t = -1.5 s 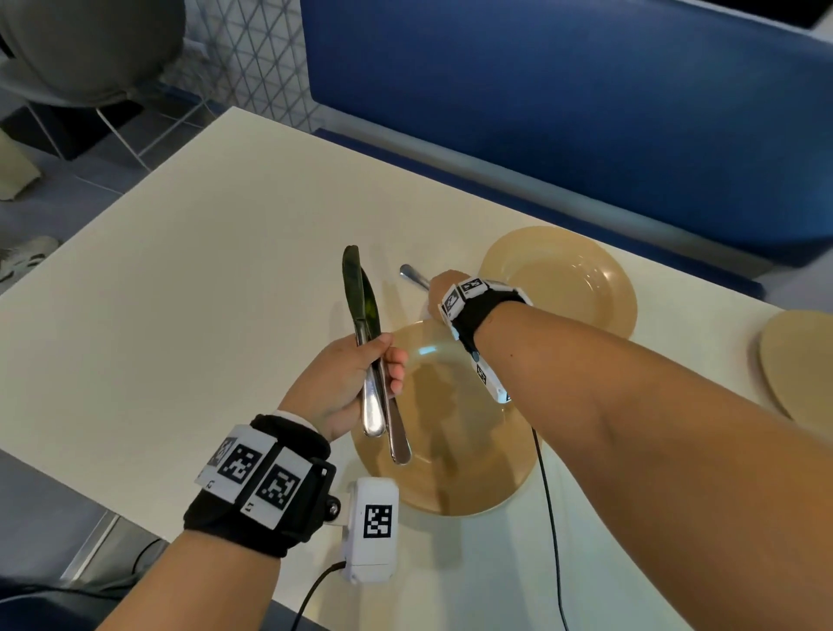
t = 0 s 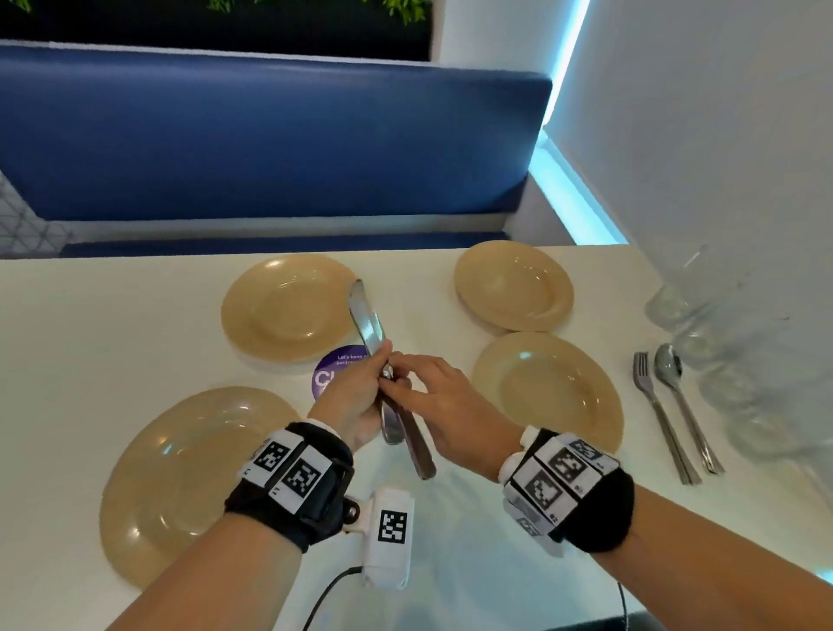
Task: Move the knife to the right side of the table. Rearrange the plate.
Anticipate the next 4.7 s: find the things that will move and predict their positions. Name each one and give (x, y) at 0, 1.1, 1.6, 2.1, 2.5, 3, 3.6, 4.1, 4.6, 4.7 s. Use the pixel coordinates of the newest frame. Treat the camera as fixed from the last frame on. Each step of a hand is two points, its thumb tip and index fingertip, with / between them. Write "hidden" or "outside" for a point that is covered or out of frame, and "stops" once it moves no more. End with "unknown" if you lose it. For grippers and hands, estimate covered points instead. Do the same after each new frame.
tan plate: (549, 393) (549, 393) (549, 393) (549, 393) (549, 393) (549, 393) (490, 394) (435, 394) (340, 396) (330, 397)
tan plate: (513, 286) (513, 286) (513, 286) (513, 286) (513, 286) (513, 286) (513, 286) (513, 286) (508, 283) (474, 273)
silver table knife: (391, 377) (646, 390) hidden hidden hidden hidden (674, 454) (674, 454) hidden hidden
silver table knife: (391, 380) (644, 389) hidden hidden hidden hidden hidden hidden hidden hidden
silver table knife: (393, 383) (644, 387) hidden hidden hidden hidden hidden hidden hidden hidden
silver table knife: (379, 362) (652, 389) hidden hidden hidden hidden hidden hidden hidden hidden
left hand: (388, 338)/(402, 356) (690, 404)/(669, 406) unknown
right hand: (418, 412)/(380, 389) (632, 423)/(627, 418) unknown

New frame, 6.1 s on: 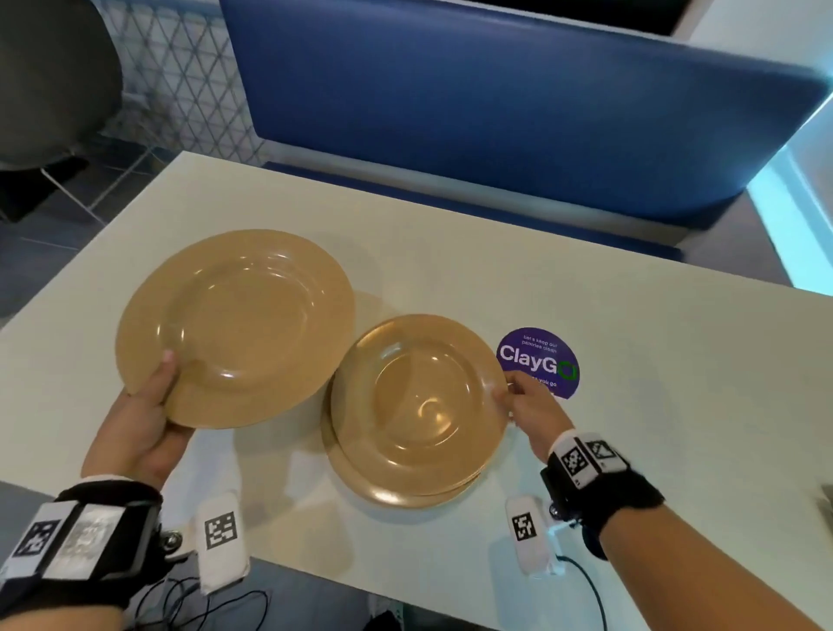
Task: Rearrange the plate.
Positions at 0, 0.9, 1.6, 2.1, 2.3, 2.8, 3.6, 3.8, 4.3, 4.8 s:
tan plate: (236, 330) (349, 423) (242, 399) (186, 374) (212, 380) (348, 403) (529, 375) (547, 372) (594, 386) (651, 395)
tan plate: (418, 403) (415, 386) (456, 381) (376, 446) (358, 448) (326, 414) stops
tan plate: (401, 436) (392, 441) (253, 382) (201, 352) (226, 359) (359, 392) (773, 554) (755, 571) (734, 571) (728, 556)
left hand: (169, 349)/(184, 338) (270, 425)/(296, 406) (148, 421)/(174, 409) (77, 418)/(107, 398) (103, 418)/(140, 399) (261, 405)/(287, 395) (482, 364)/(480, 365) (502, 364)/(498, 361) (552, 370)/(543, 368) (603, 368)/(600, 372)
right hand: (496, 394)/(486, 386) (510, 394)/(494, 383) (543, 419)/(529, 409) (450, 476)/(439, 467) (436, 486)/(420, 475) (485, 414)/(476, 396) outside outside outside outside

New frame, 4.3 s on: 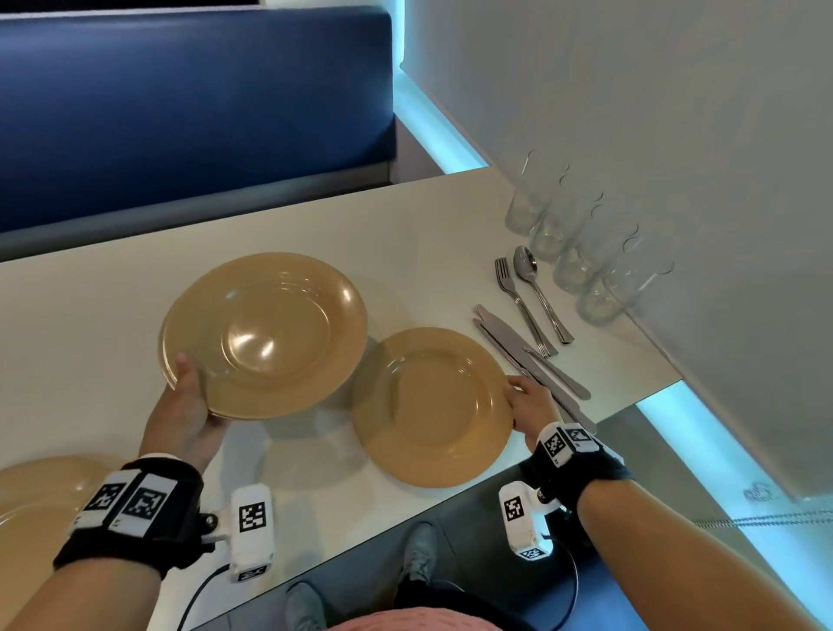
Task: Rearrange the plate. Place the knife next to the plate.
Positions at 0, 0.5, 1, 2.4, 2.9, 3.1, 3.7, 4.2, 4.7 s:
tan plate: (263, 338) (308, 318) (251, 287) (159, 281) stops
tan plate: hidden hidden (276, 263) (355, 230) (370, 226) (375, 225) (390, 221) stops
left hand: (183, 350)/(205, 349) (227, 323)/(251, 324) (155, 303)/(194, 307) (44, 304)/(36, 317) unknown
right hand: (501, 387)/(494, 381) (479, 326)/(477, 317) (353, 260)/(340, 251) (403, 238)/(399, 233) unknown

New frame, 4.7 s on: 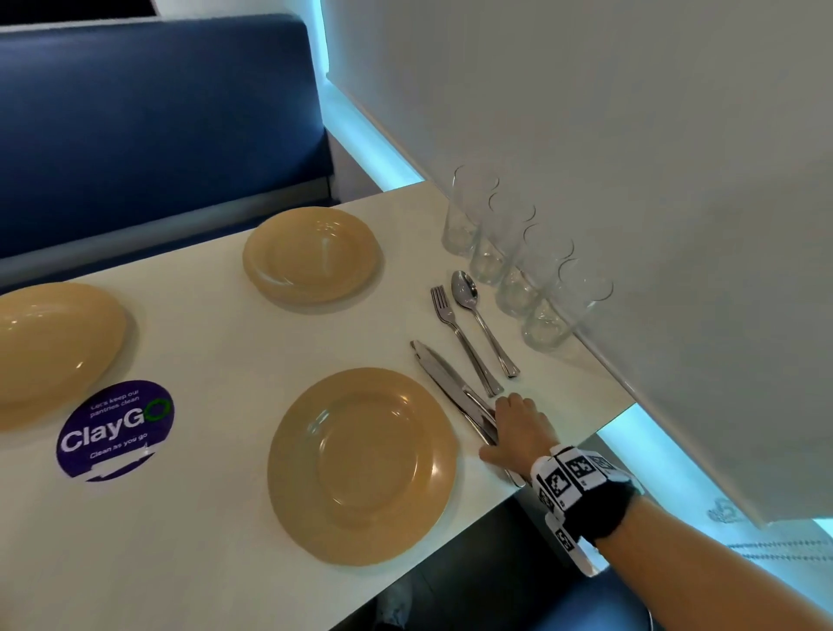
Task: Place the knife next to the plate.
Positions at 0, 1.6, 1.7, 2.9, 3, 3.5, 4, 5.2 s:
silver table knife: hidden hidden hidden (357, 351) (359, 353) (465, 409) (462, 422) (461, 423)
silver table knife: hidden hidden hidden (354, 357) (355, 356) (302, 358) (295, 362) (286, 371)
silver table knife: hidden hidden hidden (354, 357) (355, 356) (299, 365) (293, 369) (283, 378)
silver table knife: hidden hidden hidden (348, 357) (350, 356) (298, 376) (291, 378) (282, 388)

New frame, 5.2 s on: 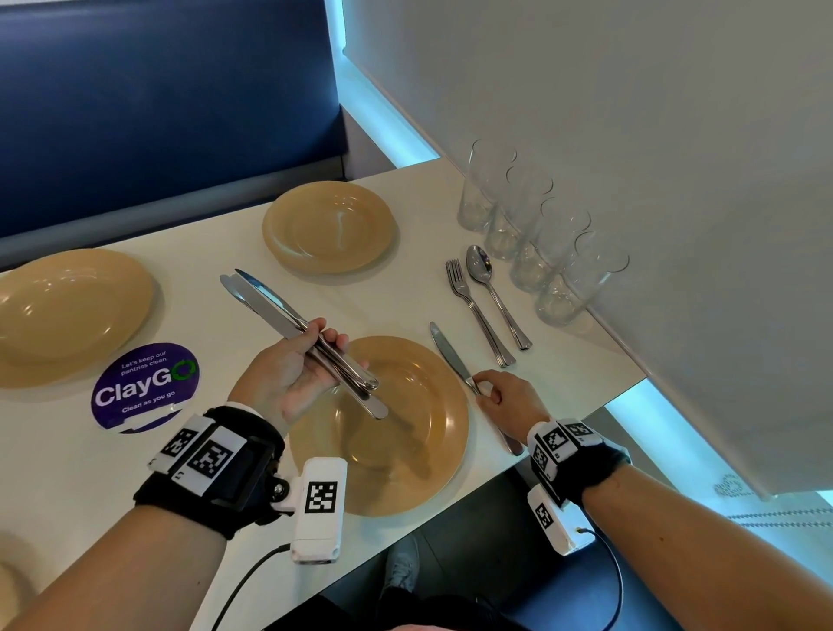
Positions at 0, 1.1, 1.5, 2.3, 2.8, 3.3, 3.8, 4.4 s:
silver table knife: (475, 388) (472, 388) (473, 387) (474, 387) (473, 388) (453, 388) stops
silver table knife: (308, 330) (306, 332) (308, 332) (304, 334) (302, 334) (299, 335) (255, 369) (154, 512)
silver table knife: (306, 337) (303, 338) (305, 338) (300, 340) (297, 341) (293, 341) (233, 375) outside
silver table knife: (305, 346) (303, 347) (305, 347) (300, 349) (298, 350) (293, 350) (229, 388) outside
left hand: (317, 324)/(329, 323) (316, 327)/(327, 324) (317, 327)/(328, 324) (313, 329)/(325, 326) (310, 328)/(322, 325) (305, 328)/(316, 327) (245, 360)/(261, 360) outside
right hand: (480, 392)/(472, 375) (480, 401)/(473, 379) (481, 399)/(472, 379) (478, 399)/(471, 374) (477, 396)/(471, 374) (469, 381)/(475, 365) (241, 384)/(236, 399) (112, 556)/(115, 542)

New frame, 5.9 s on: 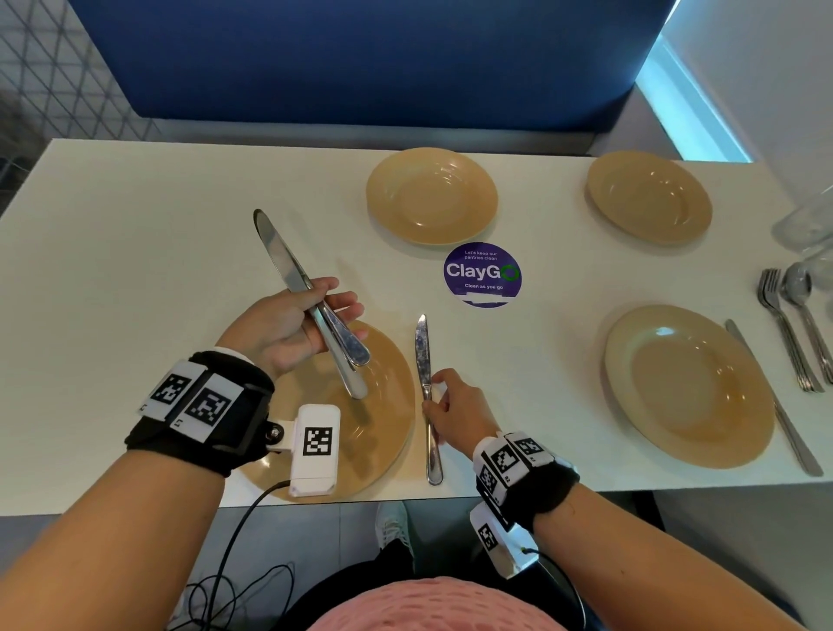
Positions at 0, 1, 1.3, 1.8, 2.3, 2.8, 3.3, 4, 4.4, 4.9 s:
silver table knife: (428, 398) (400, 407) stops
silver table knife: (314, 294) (468, 248) (646, 127) (568, 222) (565, 209) (565, 209) (566, 211) (565, 209) (565, 209) (572, 200)
silver table knife: (310, 304) (450, 265) (513, 202) (491, 173) (478, 167) (485, 174) (483, 176) (480, 177) (478, 178) (446, 142)
left hand: (325, 286)/(339, 286) (455, 246)/(482, 246) (525, 183)/(549, 185) (514, 160)/(512, 164) (496, 154)/(504, 159) (505, 160)/(511, 165) (498, 163)/(510, 164) (495, 164)/(506, 165) (494, 166)/(504, 167) (451, 153)/(464, 163)
right hand: (427, 398)/(429, 379) (483, 279)/(463, 273) (642, 58)/(638, 81) (554, 197)/(561, 190) (563, 180)/(567, 175) (562, 179)/(563, 180) (561, 179)/(563, 182) (562, 176)/(564, 180) (563, 178)/(564, 180) (578, 149)/(581, 152)

